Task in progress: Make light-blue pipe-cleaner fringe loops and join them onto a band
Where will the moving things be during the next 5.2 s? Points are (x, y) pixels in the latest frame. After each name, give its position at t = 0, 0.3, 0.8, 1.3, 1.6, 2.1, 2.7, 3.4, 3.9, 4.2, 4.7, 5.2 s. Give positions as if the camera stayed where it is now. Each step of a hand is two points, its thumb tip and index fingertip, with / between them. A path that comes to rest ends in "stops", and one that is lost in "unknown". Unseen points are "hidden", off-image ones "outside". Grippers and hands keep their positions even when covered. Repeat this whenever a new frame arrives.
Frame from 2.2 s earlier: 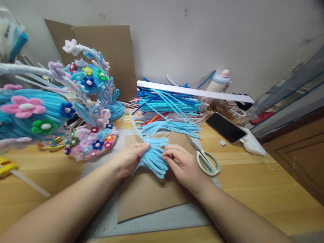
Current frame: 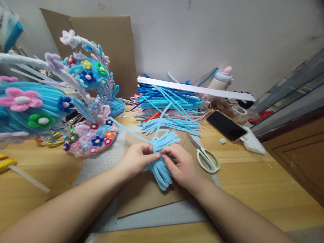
light-blue pipe-cleaner looped fringe: (161, 159) (161, 160) (162, 159) (160, 162) (160, 163) (161, 169) (162, 174) (158, 158) (156, 155) (154, 156) (154, 153) (154, 151)
left hand: (161, 156)/(155, 158) (162, 156)/(157, 158) (161, 154)/(155, 148) (161, 154)/(156, 148) (161, 154)/(157, 150) (164, 158)/(159, 154) (166, 163)/(161, 157) (158, 148)/(149, 146) (156, 144)/(155, 151) (155, 143)/(151, 150) (153, 141)/(149, 149) (153, 140)/(149, 148)
right hand: (165, 157)/(161, 155) (166, 156)/(159, 153) (166, 153)/(161, 152) (166, 155)/(160, 150) (165, 155)/(161, 153) (169, 155)/(165, 153) (165, 158)/(165, 161) (174, 152)/(170, 152) (170, 152)/(164, 148) (170, 158)/(169, 161) (168, 157)/(170, 161) (168, 156)/(169, 160)

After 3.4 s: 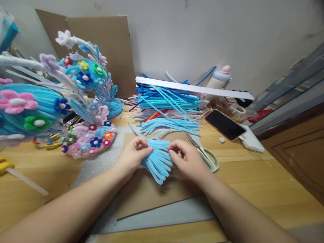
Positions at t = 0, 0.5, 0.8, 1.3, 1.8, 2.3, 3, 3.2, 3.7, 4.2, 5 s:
light-blue pipe-cleaner looped fringe: (157, 158) (154, 155) (153, 156) (153, 153) (153, 152) (155, 150) (157, 152) (155, 153) stops
left hand: (156, 148)/(147, 146) (154, 144)/(154, 151) (153, 143)/(149, 150) (151, 141)/(148, 149) (151, 140)/(147, 149) (152, 142)/(149, 148) (153, 142)/(155, 144) (152, 141)/(152, 143) (150, 140)/(151, 142) (154, 142)/(153, 140) (151, 139)/(149, 142)
right hand: (172, 152)/(169, 152) (168, 151)/(162, 148) (168, 158)/(167, 161) (167, 157)/(169, 161) (166, 156)/(168, 160) (171, 157)/(170, 155) (170, 153)/(167, 149) (166, 158)/(164, 160) (170, 150)/(168, 144) (169, 153)/(162, 149) (165, 154)/(167, 156)

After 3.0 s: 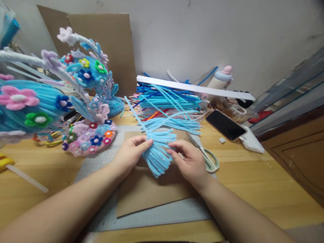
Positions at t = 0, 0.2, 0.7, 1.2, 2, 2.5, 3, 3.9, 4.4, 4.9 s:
left hand: (154, 141)/(156, 144) (153, 140)/(153, 142) (151, 139)/(151, 141) (155, 141)/(154, 139) (152, 138)/(150, 141) (151, 139)/(148, 141) (154, 141)/(151, 139) (153, 139)/(149, 141) (152, 139)/(149, 142) (154, 141)/(153, 142)
right hand: (170, 152)/(168, 148) (166, 158)/(165, 159) (171, 149)/(168, 144) (169, 153)/(163, 149) (165, 153)/(167, 155) (164, 154)/(168, 159) (170, 149)/(167, 146) (168, 153)/(170, 157) (167, 151)/(169, 154) (168, 152)/(166, 151)

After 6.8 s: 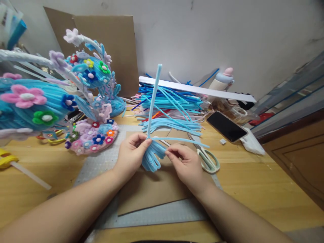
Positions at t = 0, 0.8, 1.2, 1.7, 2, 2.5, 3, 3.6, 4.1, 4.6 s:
light-blue pipe-cleaner looped fringe: (152, 154) (152, 154) (153, 155) (153, 154) (155, 151) (156, 152) (154, 156) (152, 163) (158, 158) (160, 156)
left hand: (152, 140)/(149, 142) (153, 140)/(150, 141) (153, 139)/(150, 141) (154, 138)/(150, 140) (152, 139)/(148, 138) (154, 141)/(150, 140) (155, 140)/(153, 141) (158, 149)/(157, 139) (151, 137)/(140, 118) (161, 156)/(154, 154)
right hand: (168, 152)/(166, 154) (168, 151)/(167, 153) (167, 152)/(167, 153) (167, 153)/(168, 157) (168, 160)/(174, 158) (171, 154)/(166, 154) (166, 153)/(166, 157) (176, 171)/(169, 164) (172, 147)/(172, 150) (171, 146)/(171, 145)

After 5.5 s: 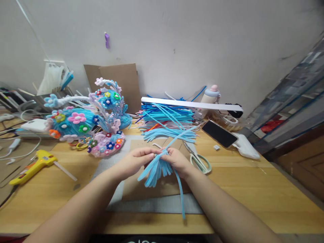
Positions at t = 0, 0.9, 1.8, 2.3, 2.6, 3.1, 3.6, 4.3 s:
light-blue pipe-cleaner looped fringe: (156, 167) (153, 172) (154, 169) (157, 161) (160, 155) (162, 155) (169, 149) (159, 156)
left hand: (157, 154)/(163, 154) (160, 161)/(156, 166) (158, 155)/(151, 158) (156, 154)/(154, 157) (161, 154)/(162, 152) (163, 158)/(165, 155) (146, 146)/(158, 149) (155, 155)/(152, 145)
right hand: (159, 156)/(159, 153) (159, 152)/(158, 155) (162, 149)/(162, 155) (161, 154)/(159, 155) (167, 149)/(166, 149) (166, 149)/(171, 149) (173, 141)/(170, 143) (168, 144)/(169, 146)

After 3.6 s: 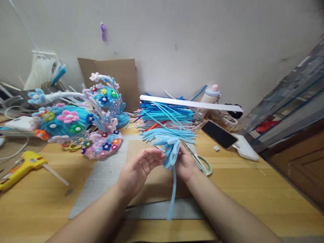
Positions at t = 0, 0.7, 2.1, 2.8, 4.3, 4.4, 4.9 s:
light-blue pipe-cleaner looped fringe: (170, 151) (159, 159) (154, 169) (156, 169) (157, 174) stops
left hand: (146, 149)/(159, 152) (155, 158)/(152, 147) (148, 151)/(152, 156) (153, 158)/(151, 163) (157, 161)/(158, 167) (157, 161)/(158, 168) (160, 167)/(155, 164)
right hand: (174, 142)/(170, 144) (170, 146)/(170, 148) (171, 142)/(162, 147) (161, 159)/(157, 159) (159, 162)/(159, 162) (159, 163)/(159, 163) (156, 164)/(158, 166)

